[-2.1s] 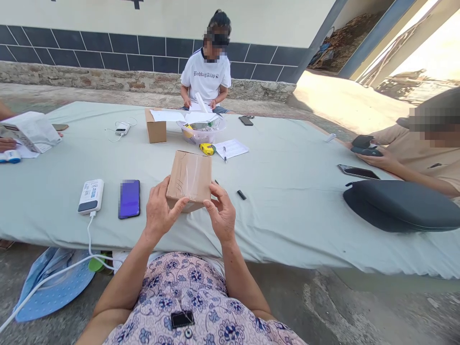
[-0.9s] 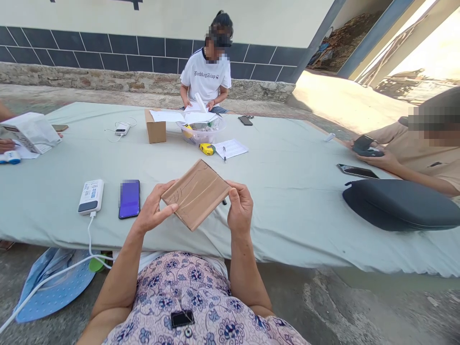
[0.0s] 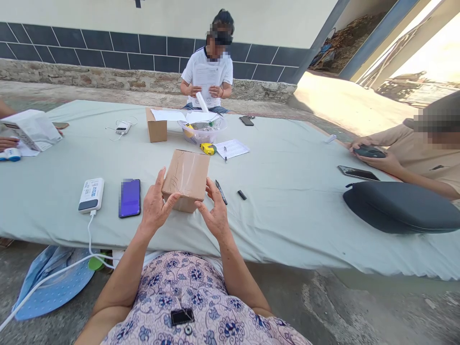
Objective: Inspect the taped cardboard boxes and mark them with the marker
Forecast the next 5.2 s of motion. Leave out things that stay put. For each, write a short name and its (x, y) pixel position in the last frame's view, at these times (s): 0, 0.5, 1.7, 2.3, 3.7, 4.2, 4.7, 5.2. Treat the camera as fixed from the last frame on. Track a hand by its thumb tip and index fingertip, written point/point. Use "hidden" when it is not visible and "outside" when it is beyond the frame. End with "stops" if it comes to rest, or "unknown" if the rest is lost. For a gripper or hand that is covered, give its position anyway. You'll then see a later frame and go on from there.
taped cardboard box with scribbles and sticker: (186, 179) (193, 187) (190, 185) (188, 186) (202, 184) stops
left hand: (179, 192)/(163, 169) (178, 188)/(173, 177) (165, 186)/(165, 182) (164, 186)/(167, 184) (169, 188)/(178, 192) (167, 184)/(168, 175) (181, 189)/(181, 176) (183, 193)/(178, 176)
right hand: (196, 200)/(206, 177) (207, 196)/(206, 181) (207, 196)/(206, 193) (214, 195)/(213, 190) (225, 196)/(223, 187) (217, 201)/(212, 193) (211, 204)/(205, 197) (210, 204)/(205, 196)

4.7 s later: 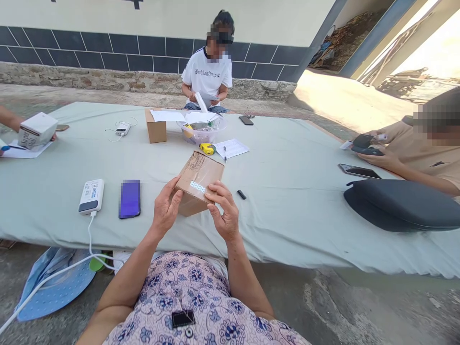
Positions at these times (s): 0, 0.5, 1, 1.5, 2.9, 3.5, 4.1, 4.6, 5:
taped cardboard box with scribbles and sticker: (198, 183) (198, 182) (197, 180) (189, 181) (188, 187) (193, 193) (184, 190) (184, 187) (190, 185)
left hand: (181, 189)/(180, 176) (182, 193)/(177, 176) (203, 206)/(192, 182) (194, 200)/(184, 182) (163, 183)/(160, 189) (162, 181)/(163, 192) (147, 180)/(155, 183) unknown
right hand: (210, 204)/(204, 197) (209, 204)/(204, 196) (206, 202)/(202, 195) (202, 195)/(206, 180) (211, 196)/(211, 189) (225, 193)/(219, 187) (205, 205)/(206, 186) (196, 207)/(194, 189) (195, 205)/(189, 193)

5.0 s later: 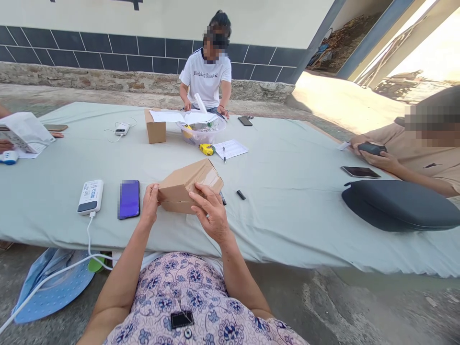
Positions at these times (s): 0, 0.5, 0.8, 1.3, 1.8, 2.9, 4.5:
taped cardboard box with scribbles and sticker: (190, 186) (192, 185) (192, 183) (194, 182) (198, 188) (176, 185) (185, 180)
left hand: (156, 184)/(160, 186) (189, 208)/(174, 179) (194, 209)/(172, 178) (191, 207)/(166, 176) (187, 217)/(167, 174) (157, 193)/(165, 179) (165, 189)/(160, 172)
right hand: (195, 205)/(189, 193) (196, 200)/(189, 189) (197, 199)/(188, 188) (195, 205)/(197, 188) (220, 199)/(220, 183) (212, 198)/(208, 185) (209, 195)/(209, 192)

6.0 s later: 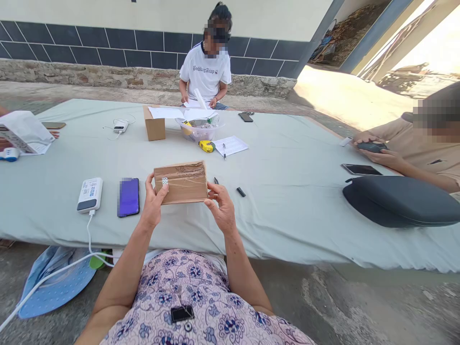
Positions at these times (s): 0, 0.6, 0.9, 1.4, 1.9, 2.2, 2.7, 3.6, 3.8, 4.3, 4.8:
taped cardboard box with scribbles and sticker: (181, 183) (202, 195) (203, 208) (199, 223) (203, 223) (203, 222) (203, 223) (202, 201) (202, 200) (192, 191) (185, 181)
left hand: (166, 183)/(155, 172) (176, 196)/(171, 192) (179, 214)/(175, 212) (188, 199)/(189, 183) (189, 199)/(190, 185) (187, 194)/(191, 183) (186, 193)/(192, 189) (206, 262)/(212, 243) (211, 248)/(212, 232) (186, 199)/(175, 174) (190, 199)/(175, 170)
right hand: (206, 199)/(205, 184) (230, 193)/(229, 181) (231, 195)/(225, 184) (225, 206)/(217, 193) (226, 203)/(219, 189) (223, 202)/(216, 190) (223, 203)/(216, 193) (233, 187)/(221, 178) (233, 188)/(222, 177) (227, 195)/(217, 192) (201, 203)/(198, 199)

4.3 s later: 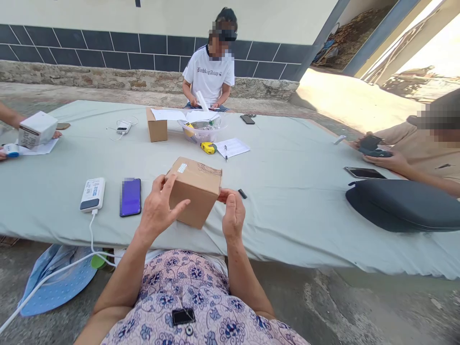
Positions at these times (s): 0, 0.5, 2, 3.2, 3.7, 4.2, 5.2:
taped cardboard box with scribbles and sticker: (194, 192) (188, 182) (198, 192) (202, 203) (193, 183) stops
left hand: (187, 200)/(178, 174) (192, 199)/(177, 171) (187, 192)/(181, 173) (190, 192)/(185, 173) (182, 188)/(178, 169) stops
right hand: (229, 195)/(218, 193) (203, 203)/(200, 199) (207, 195)/(215, 170) (211, 192)/(220, 172) (202, 190)/(202, 178) (200, 189)/(199, 178) unknown

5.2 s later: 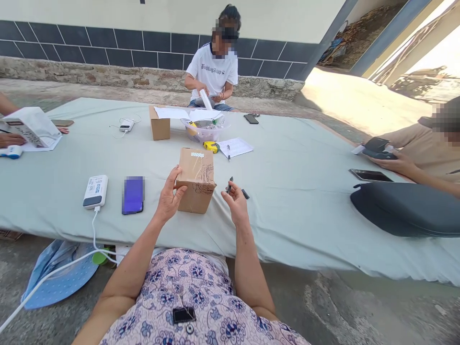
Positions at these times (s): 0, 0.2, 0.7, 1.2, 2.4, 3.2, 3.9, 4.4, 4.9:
black marker: hidden (254, 189) (225, 193) (242, 205) (224, 188) stops
smartphone with purple screen: (134, 196) (134, 196) (134, 196) (134, 196) (134, 196) (144, 196) (152, 203) (146, 191) (195, 200)
left hand: (185, 187)/(181, 169) (184, 187)/(180, 168) (185, 186)/(180, 168) (185, 187)/(181, 168) (159, 180)/(152, 169) (133, 191)/(136, 194) (144, 194)/(146, 198) (136, 182)/(135, 185) (180, 191)/(177, 191)

